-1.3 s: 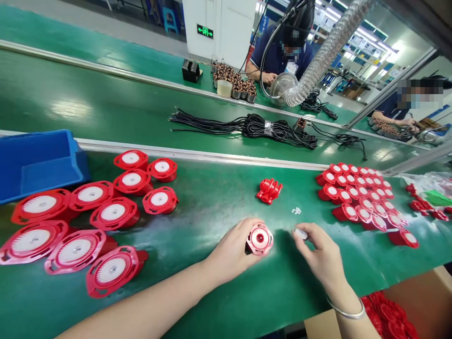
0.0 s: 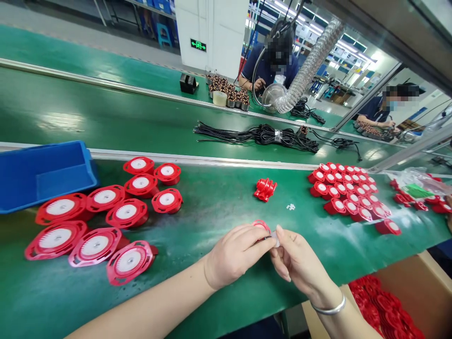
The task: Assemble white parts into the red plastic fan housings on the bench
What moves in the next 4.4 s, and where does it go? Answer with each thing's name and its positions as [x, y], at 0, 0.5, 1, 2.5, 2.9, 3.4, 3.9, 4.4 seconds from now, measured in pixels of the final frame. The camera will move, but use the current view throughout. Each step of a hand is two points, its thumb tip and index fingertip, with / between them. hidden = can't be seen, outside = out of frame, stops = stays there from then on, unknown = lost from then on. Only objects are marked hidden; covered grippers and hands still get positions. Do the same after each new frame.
white fan rotor with shaft: [275, 240] [274, 238] [280, 231] [278, 215] [275, 221] [265, 229] stops
left hand: [267, 248]/[280, 243] [269, 243]/[273, 243] [280, 251]/[268, 258] [260, 247]/[267, 213] [260, 247]/[266, 212] [262, 246]/[267, 210] stops
right hand: [277, 226]/[275, 254] [274, 242]/[266, 229] [287, 226]/[274, 237] [280, 220]/[278, 210] [276, 228]/[273, 214] [268, 239]/[262, 224] [268, 232]/[263, 222] [267, 232]/[262, 224]

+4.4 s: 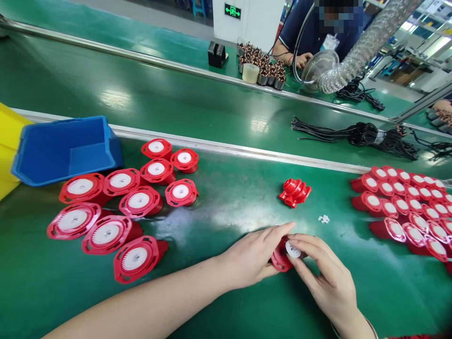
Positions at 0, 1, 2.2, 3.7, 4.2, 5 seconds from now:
white fan rotor with shaft: [293, 249] [288, 252] [284, 248] stops
left hand: [286, 271]/[296, 226] [287, 271]/[294, 226] [284, 266]/[292, 217] [287, 261]/[290, 213] stops
right hand: [295, 256]/[291, 246] [292, 262]/[289, 251] [315, 283]/[309, 260] [307, 279]/[310, 240] [303, 279]/[303, 243] [317, 280]/[309, 252]

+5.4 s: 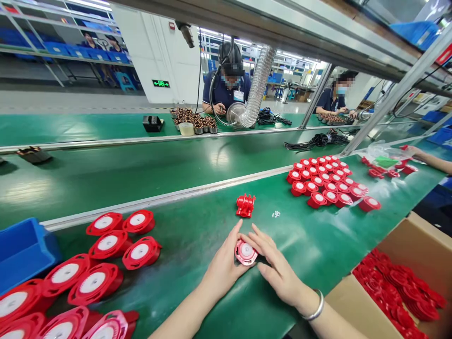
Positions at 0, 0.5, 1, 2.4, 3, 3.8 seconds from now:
right hand: [264, 258]/[256, 244] [286, 238]/[274, 244] [270, 250]/[261, 233] [283, 241]/[273, 239] [296, 236]/[287, 256] [250, 279]/[256, 236]

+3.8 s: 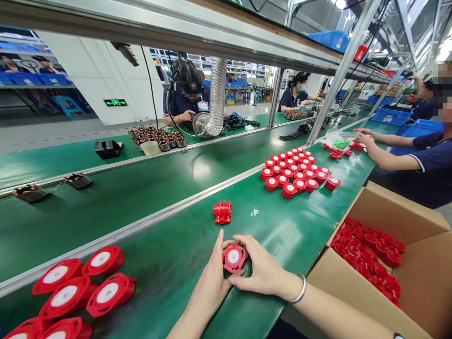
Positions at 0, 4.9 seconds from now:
left hand: [237, 266]/[222, 231] [239, 268]/[242, 247]
right hand: [234, 282]/[233, 239] [272, 212]/[264, 198]

